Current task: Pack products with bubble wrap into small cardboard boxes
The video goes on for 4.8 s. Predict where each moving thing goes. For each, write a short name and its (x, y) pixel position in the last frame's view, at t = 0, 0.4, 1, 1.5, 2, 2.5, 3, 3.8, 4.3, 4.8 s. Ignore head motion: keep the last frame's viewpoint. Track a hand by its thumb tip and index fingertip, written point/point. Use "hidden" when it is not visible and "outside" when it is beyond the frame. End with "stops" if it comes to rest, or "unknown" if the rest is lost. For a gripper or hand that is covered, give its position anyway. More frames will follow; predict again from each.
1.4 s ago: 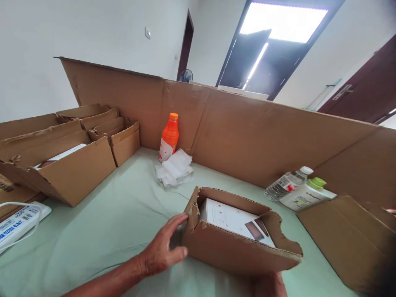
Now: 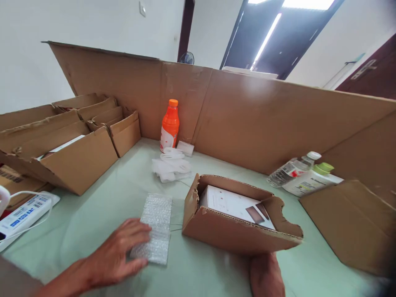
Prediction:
clear bubble wrap strip: (155, 229) (154, 231) (155, 228) (150, 228) (145, 237) (141, 249) (136, 249) (138, 263) (135, 286) (249, 257)
left hand: (145, 250)/(153, 240) (170, 196)/(172, 187) (146, 226)/(154, 214) (138, 236)/(148, 228) (123, 273)/(135, 268) (130, 258)/(138, 253) (117, 273)/(127, 254) (125, 263)/(133, 244) (125, 279)/(131, 242) (171, 218)/(180, 190)
right hand: (267, 240)/(260, 222) (260, 244)/(257, 228) (261, 238)/(253, 220) (245, 287)/(243, 266) (174, 283)/(168, 254) outside/(146, 284) (153, 274)/(147, 263) (150, 291)/(143, 271) outside/(152, 267) (261, 267)/(252, 242)

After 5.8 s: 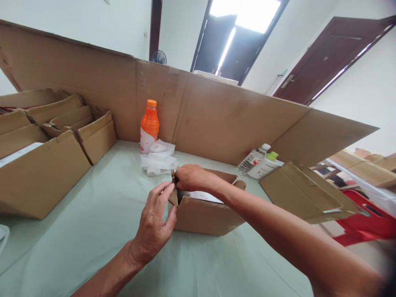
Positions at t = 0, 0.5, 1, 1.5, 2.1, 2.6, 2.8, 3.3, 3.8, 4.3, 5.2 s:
clear bubble wrap strip: (195, 204) (181, 191) (126, 256) (133, 254) (137, 248) (137, 248) (137, 248) (137, 248) (137, 248) (138, 246) (123, 286)
clear bubble wrap strip: hidden hidden hidden hidden (165, 154) (155, 176) (153, 213) (178, 244) (178, 242) (171, 239) (165, 227)
left hand: (170, 205)/(173, 184) (169, 216)/(162, 189) (116, 228)/(118, 212) (125, 223)/(120, 206) (164, 158)/(166, 155) (137, 177)/(143, 177) (130, 206)/(138, 204) (138, 226)/(138, 211) (145, 192)/(151, 187) (129, 241)/(130, 224) (97, 281)/(98, 259)
right hand: (178, 184)/(178, 183) (179, 186)/(182, 189) (142, 270)/(135, 261) (198, 227)/(193, 211) (201, 215)/(200, 207) (194, 219)/(195, 199) (178, 235)/(174, 200) (191, 230)/(189, 233) (193, 241)/(187, 233) (187, 241)/(181, 228) (143, 290)/(136, 268)

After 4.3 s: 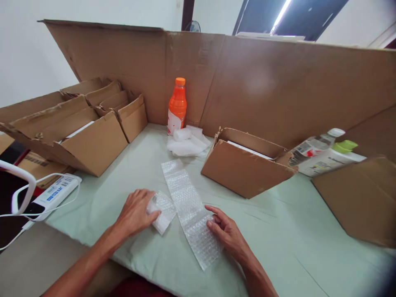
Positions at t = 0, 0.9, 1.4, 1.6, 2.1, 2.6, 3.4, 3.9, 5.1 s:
clear bubble wrap strip: (162, 211) (149, 235) (164, 245) (194, 232) (204, 241) (197, 231) (187, 225) (188, 232) (191, 217)
clear bubble wrap strip: (191, 214) (186, 202) (186, 202) (186, 202) (186, 202) (191, 213) (186, 206) (188, 219) (192, 214)
left hand: (155, 206)/(156, 194) (132, 226)/(133, 212) (144, 217)/(141, 205) (167, 208)/(161, 186) (181, 207)/(183, 188) (177, 224)/(186, 205) (177, 247)/(177, 221) (173, 256)/(178, 231) (169, 231)/(162, 211)
right hand: (207, 219)/(202, 208) (165, 243)/(160, 226) (196, 267)/(184, 266) (232, 265)/(219, 264) (239, 277)/(224, 273) (225, 271)/(208, 262) (205, 276)/(194, 261) (199, 262)/(193, 249) (195, 239)/(192, 227)

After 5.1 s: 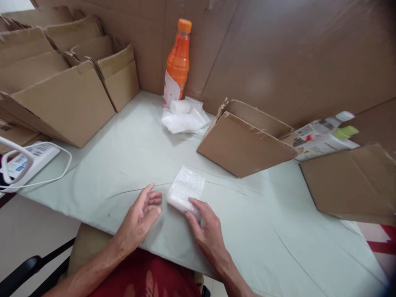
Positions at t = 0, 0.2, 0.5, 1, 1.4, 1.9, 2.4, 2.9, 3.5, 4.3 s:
small open cardboard box containing a white product: (246, 140) (246, 140) (246, 140) (246, 140) (246, 140) (253, 153) (237, 170) (232, 173) (236, 170) (235, 169)
clear bubble wrap strip: (185, 193) (174, 211) (176, 222) (175, 215) (214, 207) (224, 226) (377, 252) (213, 153) (204, 154) hidden
clear bubble wrap strip: (186, 190) (173, 212) (176, 224) (178, 217) (225, 206) (245, 227) outside (214, 153) (204, 154) hidden
left hand: (162, 205)/(155, 186) (167, 216)/(160, 192) (168, 221)/(166, 192) (169, 224)/(173, 195) (208, 168)/(226, 145) (240, 155)/(254, 161) (202, 178)/(220, 175) (199, 184)/(213, 189) (199, 187)/(210, 192) (196, 185)/(209, 189)
right hand: (188, 213)/(185, 202) (182, 220)/(179, 210) (198, 220)/(198, 199) (192, 225)/(193, 202) (223, 207)/(219, 205) (231, 237)/(225, 224) outside/(331, 205) (223, 149)/(228, 134) (207, 159)/(204, 137) (199, 155)/(199, 156)

